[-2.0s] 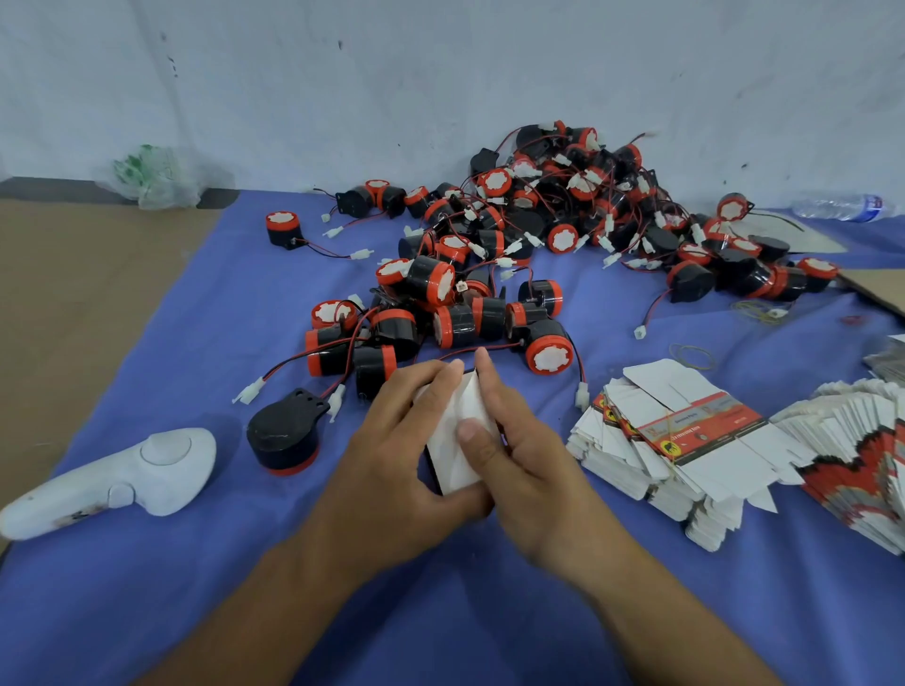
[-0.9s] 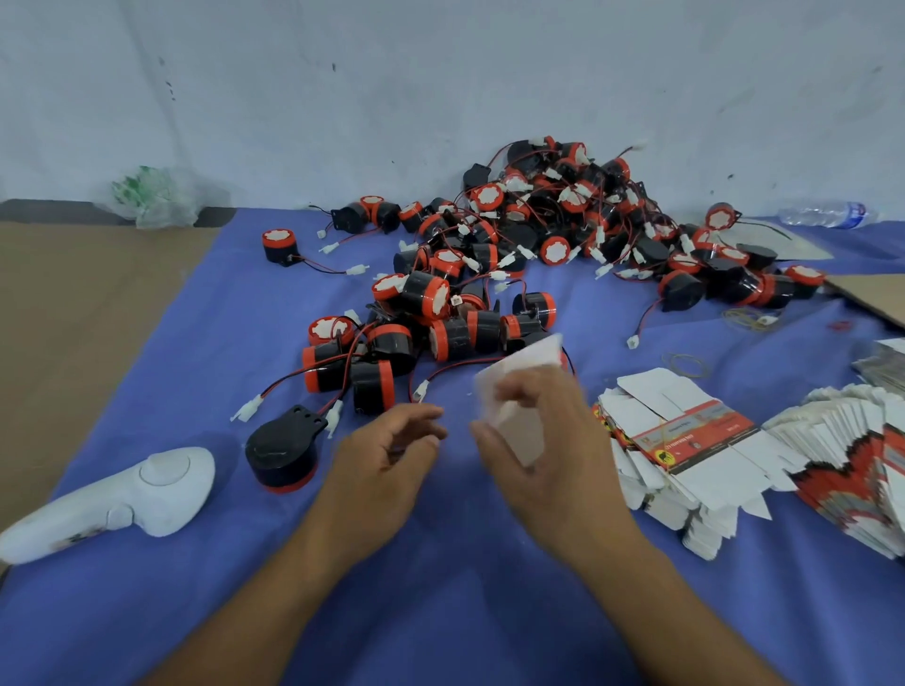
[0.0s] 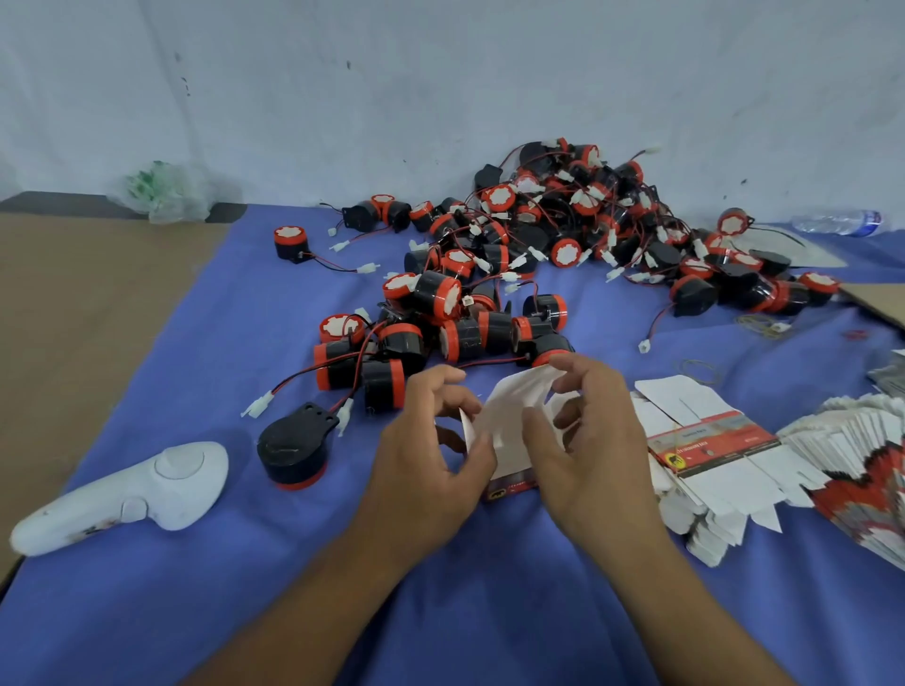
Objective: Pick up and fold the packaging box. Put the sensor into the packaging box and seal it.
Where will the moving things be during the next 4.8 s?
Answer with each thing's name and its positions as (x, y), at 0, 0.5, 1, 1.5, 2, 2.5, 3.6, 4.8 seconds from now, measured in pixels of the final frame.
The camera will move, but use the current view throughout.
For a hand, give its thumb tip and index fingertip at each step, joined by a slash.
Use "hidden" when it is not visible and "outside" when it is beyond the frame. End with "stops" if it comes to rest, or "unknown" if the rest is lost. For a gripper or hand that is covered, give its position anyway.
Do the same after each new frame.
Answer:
red and white packaging box: (509, 438) (504, 431) (478, 426) (491, 442) (493, 447) (472, 446) (484, 438) (474, 432)
black and red wired sensor: (553, 352) (553, 352) (553, 352) (536, 344) (635, 241) (499, 429) (502, 448) hidden
left hand: (492, 433)/(469, 378) (485, 437)/(452, 393) (460, 446)/(453, 380) (472, 484)/(453, 411) (486, 510)/(459, 439) (483, 504)/(461, 441) (463, 453)/(474, 442) (471, 470)/(428, 400)
right hand: (528, 411)/(543, 365) (544, 411)/(549, 438) (507, 426)/(501, 425) (535, 366)/(544, 331) (651, 256)/(640, 212) (477, 450)/(495, 410) (485, 452)/(484, 460) (461, 465)/(430, 466)

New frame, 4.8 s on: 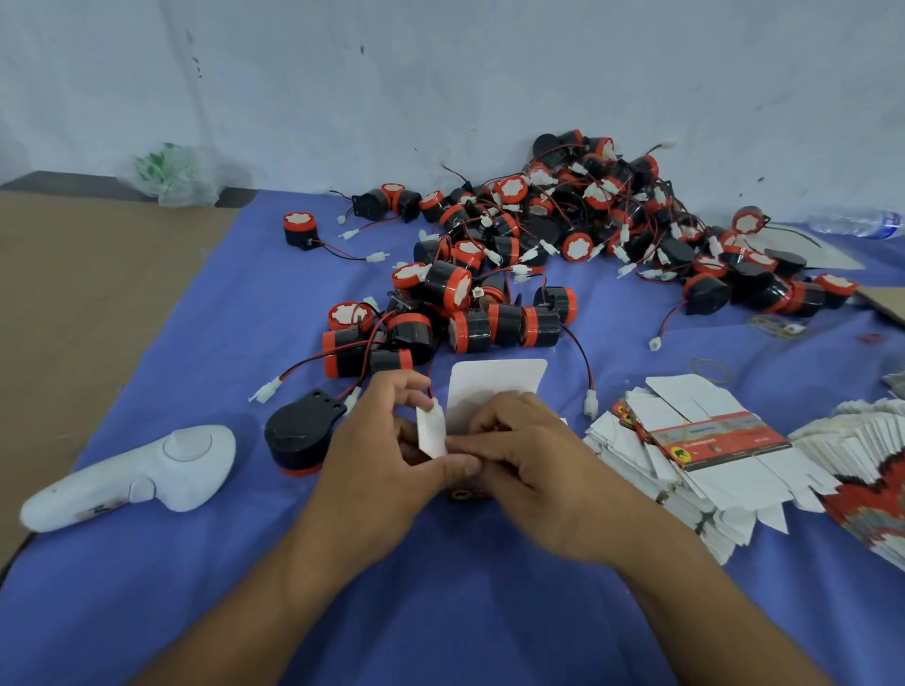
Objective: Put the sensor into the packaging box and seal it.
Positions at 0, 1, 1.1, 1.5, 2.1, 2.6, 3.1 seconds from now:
red and white packaging box: (484, 424) (506, 434) (506, 435) (496, 431) (489, 444) (484, 450) (479, 448)
left hand: (480, 463)/(439, 390) (491, 456)/(492, 435) (495, 456)/(491, 437) (490, 461)/(488, 440) (465, 456)/(455, 415) (458, 447)/(470, 416) (447, 456)/(470, 423)
right hand: (469, 457)/(438, 457) (570, 419)/(573, 404) (554, 414)/(562, 441) (513, 420)/(512, 396) (502, 452)/(484, 411) (502, 444)/(476, 416) (492, 460)/(466, 424)

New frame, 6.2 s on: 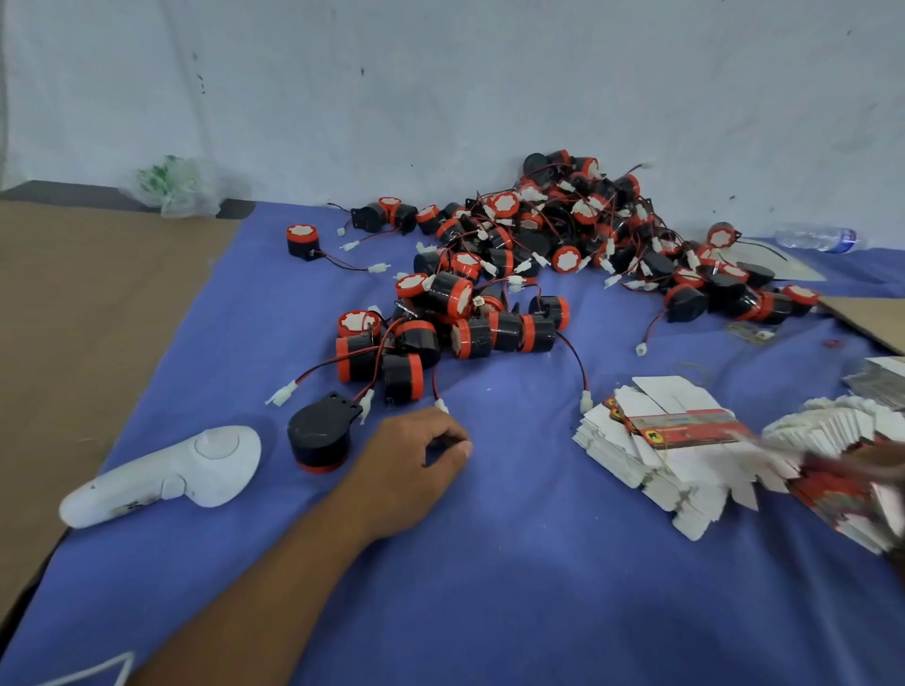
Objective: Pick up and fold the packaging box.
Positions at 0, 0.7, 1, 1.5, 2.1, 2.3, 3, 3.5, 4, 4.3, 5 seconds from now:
red and white packaging box: (813, 461) (481, 428) (504, 405) (497, 374) (462, 365) (480, 395) (526, 446) (504, 474) (490, 458) (503, 441) (497, 408)
left hand: (467, 444)/(469, 450) (429, 392)/(422, 373) (546, 464)/(481, 345) (482, 431)/(472, 350) (446, 390)/(422, 311) (453, 421)/(449, 327) (488, 459)/(519, 383) (498, 431)/(495, 379) (466, 433)/(476, 390) (491, 433)/(471, 361) (502, 430)/(481, 385)
right hand: (862, 504)/(846, 481) (533, 395)/(502, 396) (537, 395)/(492, 380) (517, 387)/(500, 420) (501, 407)/(502, 357) (510, 404)/(518, 330) (527, 390)/(509, 370) (497, 407)/(467, 389) (488, 436)/(476, 387) (489, 403)/(467, 394) (529, 373)/(490, 375)

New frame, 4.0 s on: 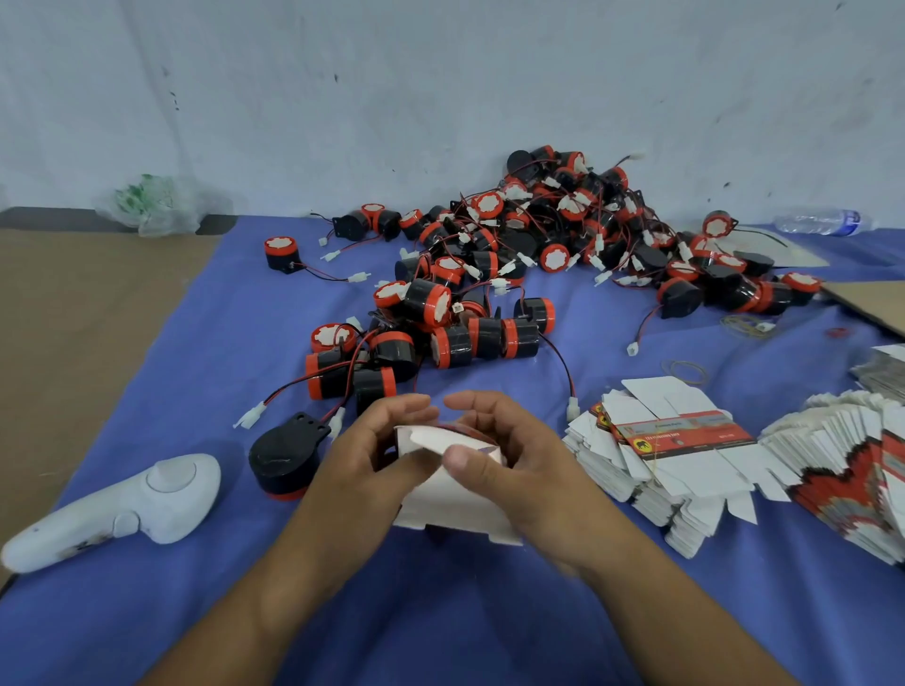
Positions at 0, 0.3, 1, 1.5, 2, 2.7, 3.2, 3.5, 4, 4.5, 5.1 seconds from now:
red and white packaging box: (452, 484) (468, 463) (458, 428) (449, 453) (423, 457) (442, 430) (445, 437) (452, 440) (449, 447) stops
left hand: (431, 454)/(442, 407) (450, 457)/(437, 376) (465, 452)/(445, 402) (449, 442)/(448, 409) (411, 421)/(415, 381) (477, 469)/(423, 382) (483, 480)/(428, 384) (481, 477)/(436, 392) (483, 472)/(440, 401) (485, 479)/(440, 402) (490, 491)/(457, 384)
right hand: (446, 461)/(438, 405) (453, 422)/(437, 410) (490, 388)/(457, 390) (460, 425)/(446, 394) (434, 446)/(428, 406) (479, 385)/(444, 421) (450, 434)/(440, 377) (450, 426)/(446, 374) (459, 423)/(451, 381) (467, 423)/(447, 389) (458, 435)/(469, 372)

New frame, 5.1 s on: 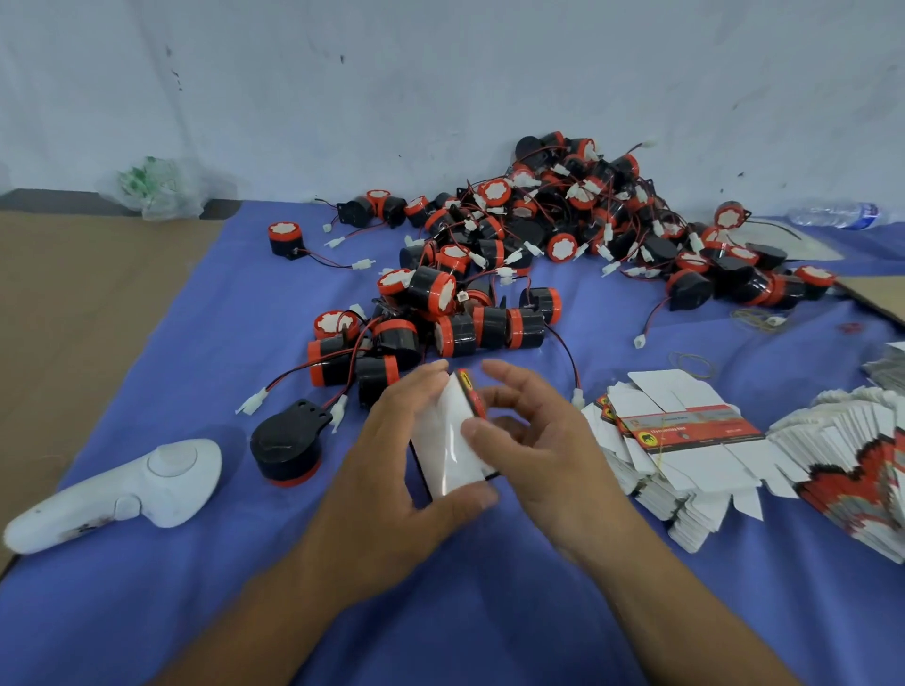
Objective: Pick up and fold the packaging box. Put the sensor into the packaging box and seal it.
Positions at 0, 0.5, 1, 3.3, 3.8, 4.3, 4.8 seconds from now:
red and white packaging box: (452, 438) (489, 396) (455, 388) (466, 456) (453, 433) (459, 424) (466, 432)
black and red wired sensor: (287, 444) (287, 444) (287, 444) (278, 317) (473, 414) (462, 432) (461, 442)
left hand: (493, 482)/(460, 373) (445, 425)/(431, 386) (441, 428)/(417, 384) (479, 475)/(435, 411) (483, 480)/(456, 415) (412, 412)/(423, 412) (445, 441)/(468, 424)
right hand: (460, 425)/(472, 361) (447, 457)/(449, 356) (487, 403)/(535, 345) (307, 370)/(296, 289) (479, 451)/(455, 384) (463, 468)/(452, 429) (463, 428)/(468, 412)

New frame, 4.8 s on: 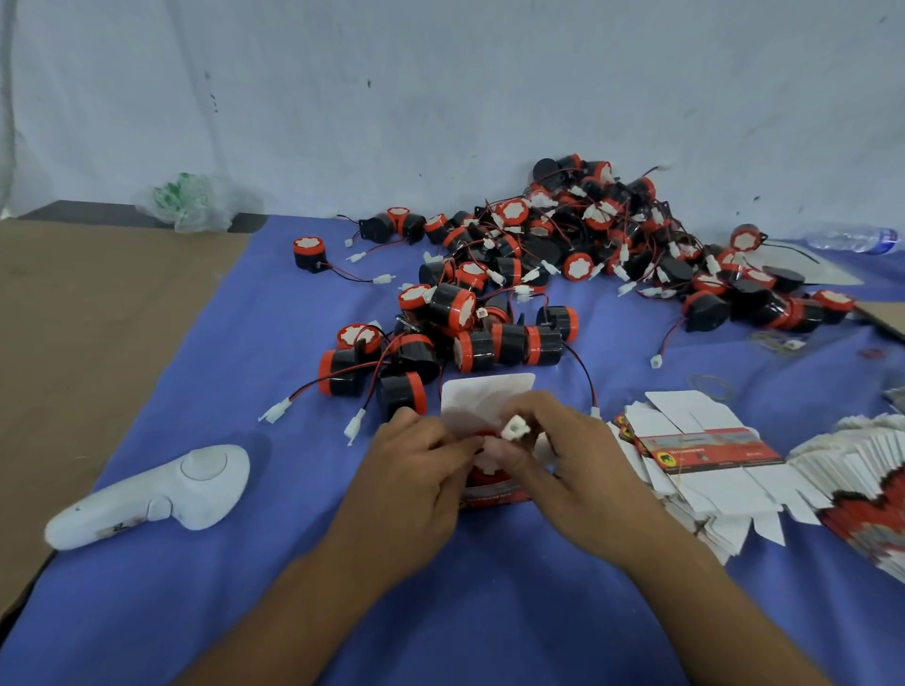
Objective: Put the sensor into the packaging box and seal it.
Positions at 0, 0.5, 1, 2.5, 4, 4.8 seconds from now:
red and white packaging box: (488, 446) (487, 458) (488, 445) (486, 428) (479, 454) (471, 470)
black and red wired sensor: (485, 455) (481, 472) hidden (505, 439) hidden hidden
left hand: (467, 454)/(488, 438) (464, 468)/(497, 459) (464, 475)/(472, 487) (486, 474)/(494, 462) (463, 475)/(475, 435) (454, 457)/(472, 412)
right hand: (486, 441)/(490, 427) (480, 432)/(463, 408) (475, 472)/(447, 455) (476, 489)/(457, 480) (489, 479)/(469, 433) (491, 444)/(476, 427)

